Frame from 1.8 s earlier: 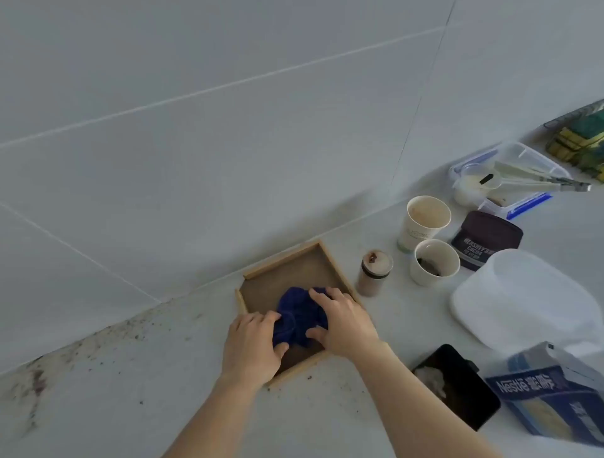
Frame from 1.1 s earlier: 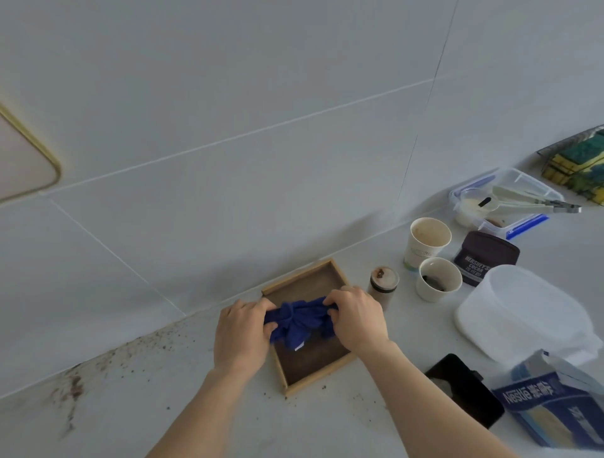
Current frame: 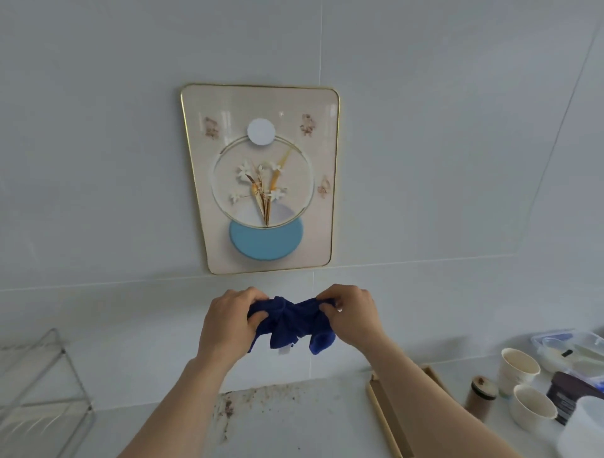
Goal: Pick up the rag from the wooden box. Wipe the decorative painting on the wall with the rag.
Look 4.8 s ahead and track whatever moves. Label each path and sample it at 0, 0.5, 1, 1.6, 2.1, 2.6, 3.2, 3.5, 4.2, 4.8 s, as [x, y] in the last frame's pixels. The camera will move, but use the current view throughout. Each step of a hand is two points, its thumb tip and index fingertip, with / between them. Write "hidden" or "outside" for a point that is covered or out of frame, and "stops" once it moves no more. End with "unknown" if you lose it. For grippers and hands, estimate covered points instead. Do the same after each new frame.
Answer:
dark blue rag: [293, 321] [286, 290] [330, 229] [323, 169] [327, 186] [336, 219] [335, 202] [331, 122] [300, 114] [303, 120]
left hand: [258, 309]/[265, 302] [282, 264]/[282, 262] [283, 215]/[278, 202] [284, 183]/[275, 153] stops
right hand: [329, 307]/[315, 303] [290, 247]/[282, 250] [333, 221]/[341, 197] [322, 175]/[325, 151] [314, 192]/[316, 175] [337, 227]/[326, 213] [337, 185]/[335, 173] [325, 114]/[336, 90] [297, 118]/[302, 97] [300, 131]/[301, 112]

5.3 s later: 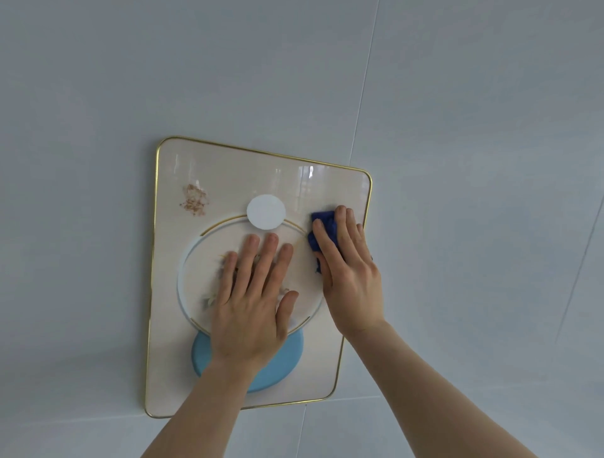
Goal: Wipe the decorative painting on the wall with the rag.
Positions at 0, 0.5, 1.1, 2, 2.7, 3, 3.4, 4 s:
dark blue rag: [327, 235] [335, 267] [337, 301] [195, 192] [198, 224] [201, 231] [227, 275] [272, 381]
left hand: [289, 287]/[282, 244] [292, 290]/[280, 244] [218, 267]/[192, 217] [168, 245]/[147, 197] [166, 244]/[149, 197] [164, 243]/[150, 197] [159, 240]/[147, 195] [140, 240]/[132, 207]
right hand: [328, 252]/[326, 224] [344, 309]/[333, 261] [343, 277]/[334, 248] [193, 190]/[196, 157] [184, 235]/[174, 208] [187, 241]/[177, 214] [219, 284]/[198, 267] [274, 353]/[263, 348]

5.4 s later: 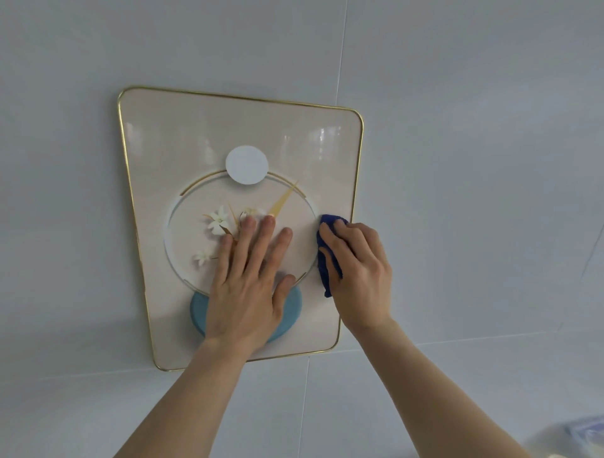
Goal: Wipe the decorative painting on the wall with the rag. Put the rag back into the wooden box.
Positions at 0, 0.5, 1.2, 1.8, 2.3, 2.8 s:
dark blue rag: [330, 250] [332, 329] outside outside outside outside
left hand: [287, 272]/[279, 227] [291, 274]/[281, 228] outside/[307, 417] [269, 444]/[274, 444] outside outside
right hand: [337, 241]/[332, 227] [338, 336]/[327, 315] [307, 451]/[323, 427] outside outside outside

